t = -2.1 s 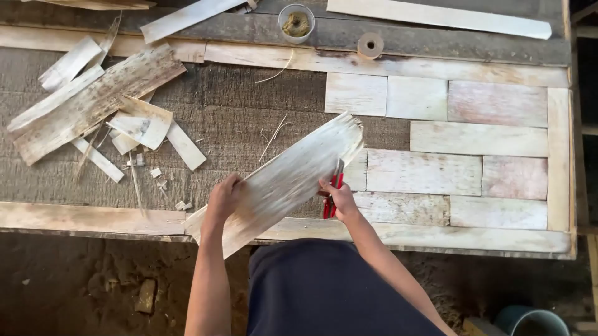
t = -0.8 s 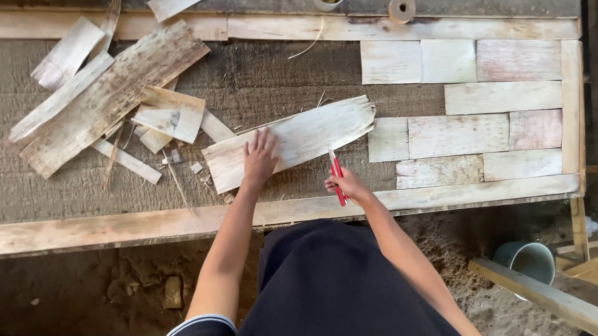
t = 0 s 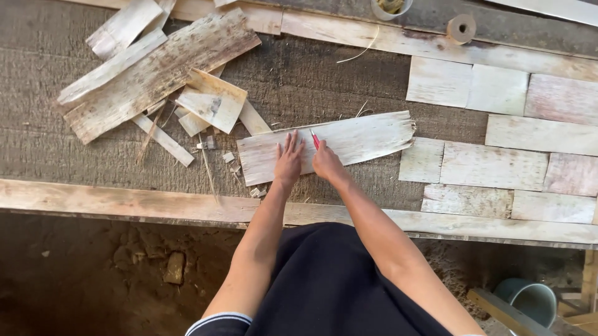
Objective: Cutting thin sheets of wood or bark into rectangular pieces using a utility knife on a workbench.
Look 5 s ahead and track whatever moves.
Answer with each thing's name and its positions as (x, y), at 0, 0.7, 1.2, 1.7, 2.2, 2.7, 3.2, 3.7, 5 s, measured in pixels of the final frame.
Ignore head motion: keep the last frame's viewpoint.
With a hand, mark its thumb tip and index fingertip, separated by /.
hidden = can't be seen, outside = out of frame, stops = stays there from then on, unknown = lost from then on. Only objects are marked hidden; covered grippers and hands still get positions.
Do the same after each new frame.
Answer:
red utility knife: (317, 143) (312, 140) (314, 138) (311, 138) (310, 137) (312, 146) (316, 164) (321, 182) (355, 174)
short flat wooden guide strip: (253, 119) (253, 119) (253, 119) (253, 119) (253, 119) (253, 119) (253, 119) (253, 119) (263, 103)
left hand: (300, 163)/(304, 140) (300, 162)/(301, 141) (302, 161)/(301, 141) (300, 162)/(301, 141) (297, 162)/(302, 141) (303, 161)/(302, 140) (304, 159)/(302, 139) (303, 160)/(302, 139) (279, 123)/(259, 110)
right hand: (313, 158)/(318, 149) (307, 157)/(312, 149) (310, 154)/(315, 145) (307, 154)/(312, 145) (304, 153)/(309, 145) (305, 163)/(311, 152) (312, 181)/(315, 174) (318, 199)/(323, 189) (345, 163)/(348, 166)

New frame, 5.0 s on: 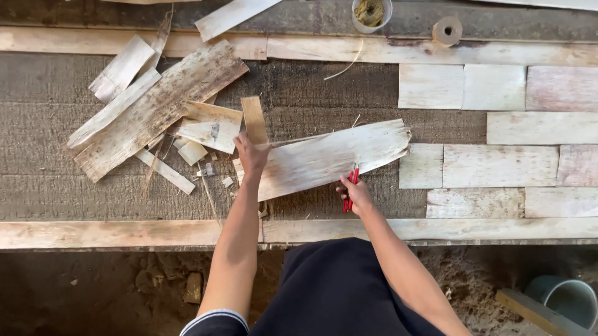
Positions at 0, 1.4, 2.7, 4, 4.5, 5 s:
red utility knife: (351, 187) (354, 190) (323, 187) (324, 192) stops
short flat wooden guide strip: (254, 126) (296, 163) (296, 162) (298, 167) stops
left hand: (271, 145)/(249, 134) (303, 183)/(289, 153) (303, 183)/(291, 151) (307, 181)/(294, 149) stops
right hand: (340, 177)/(343, 180) (342, 180)/(342, 184) (313, 192)/(314, 193) (313, 198)/(313, 199) stops

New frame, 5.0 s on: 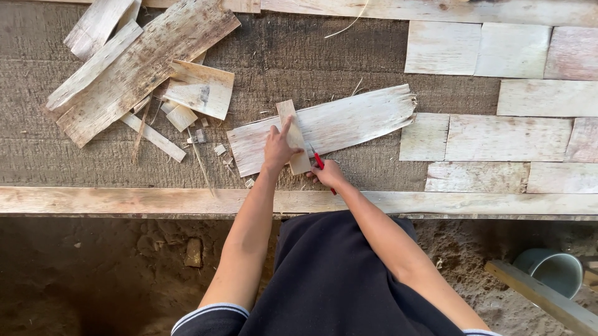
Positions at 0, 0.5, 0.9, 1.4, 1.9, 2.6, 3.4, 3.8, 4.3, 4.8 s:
red utility knife: (320, 164) (320, 165) (320, 163) (317, 143) (304, 124) (295, 124) (299, 137) (302, 158) (310, 174) (306, 137)
right hand: (310, 168)/(309, 170) (310, 168)/(309, 170) (311, 168)/(310, 170) (311, 156)/(315, 152) (300, 140)/(306, 133) (292, 141)/(297, 135) (294, 152)/(302, 150) (296, 175)/(306, 168) (305, 189)/(315, 186) (306, 153)/(309, 129)

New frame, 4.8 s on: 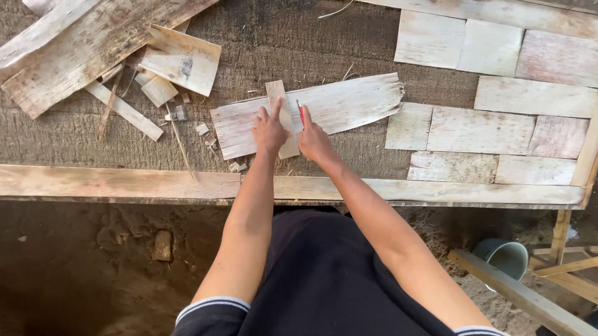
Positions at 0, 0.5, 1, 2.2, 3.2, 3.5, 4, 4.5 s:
red utility knife: (302, 116) (292, 105) (290, 107) (302, 151) (289, 104) (288, 104) (288, 103) (296, 135)
left hand: (289, 134)/(279, 100) (287, 126)/(280, 100) (281, 121)/(280, 99) (290, 135)/(280, 99) (281, 129)/(280, 100) (284, 126)/(280, 99) (284, 125)/(280, 98) (286, 132)/(280, 98)
right hand: (302, 132)/(305, 108) (289, 122)/(288, 97) (286, 125)/(286, 98) (304, 173)/(299, 148) (289, 121)/(286, 97) (287, 120)/(286, 96) (288, 121)/(284, 97) (295, 153)/(292, 128)

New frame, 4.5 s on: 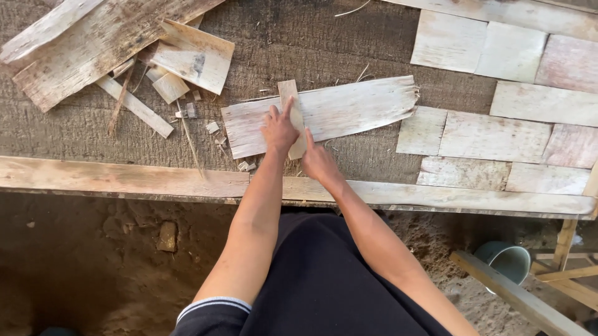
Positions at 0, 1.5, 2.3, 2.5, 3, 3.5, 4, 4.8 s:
wide pale bark sheet with frayed end: (320, 114) (320, 114) (323, 112) (321, 110) (366, 93) (384, 95) (367, 117) (367, 149)
red utility knife: (307, 139) (353, 115) (360, 146) (349, 154) (380, 145) (410, 150) (416, 150) (435, 150)
short flat wooden guide strip: (292, 119) (323, 78) (185, 66) stops
left hand: (296, 134)/(291, 99) (287, 123)/(293, 120) (290, 99)/(289, 90) (296, 97)/(289, 99) (312, 86)/(302, 102) (335, 97)/(326, 121) (344, 100)/(335, 128) (386, 190)/(407, 116)
right hand: (305, 158)/(304, 132) (339, 119)/(341, 120) (349, 141)/(350, 142) (340, 138)/(343, 144) (379, 119)/(376, 130) (408, 129)/(405, 138) (408, 128)/(407, 135) (420, 128)/(413, 138)

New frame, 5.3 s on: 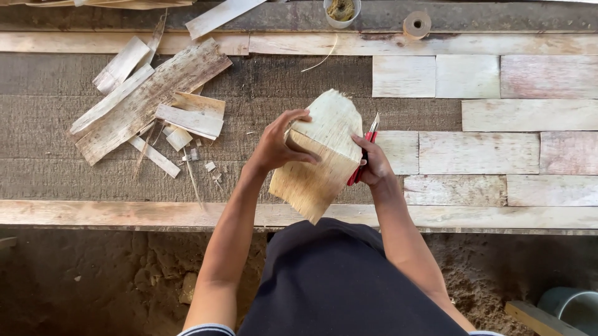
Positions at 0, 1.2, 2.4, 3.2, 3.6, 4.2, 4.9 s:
wide pale bark sheet with frayed end: (318, 152) (325, 152) (280, 121) (283, 132) (284, 138) (284, 144) (293, 139)
red utility knife: (364, 151) (374, 134) (337, 127) (340, 124) (338, 126) (343, 128) (350, 130)
left hand: (314, 168)/(307, 116) (323, 134)/(298, 89) (309, 119)/(313, 119) (316, 129)/(318, 127) (313, 132)/(315, 136) (318, 140)/(319, 143) (304, 135)/(305, 140)
right hand: (352, 137)/(347, 143) (346, 138)/(355, 124) (324, 122)/(335, 136) (328, 116)/(338, 134) (323, 118)/(337, 135) (331, 118)/(342, 138) (342, 121)/(340, 139)

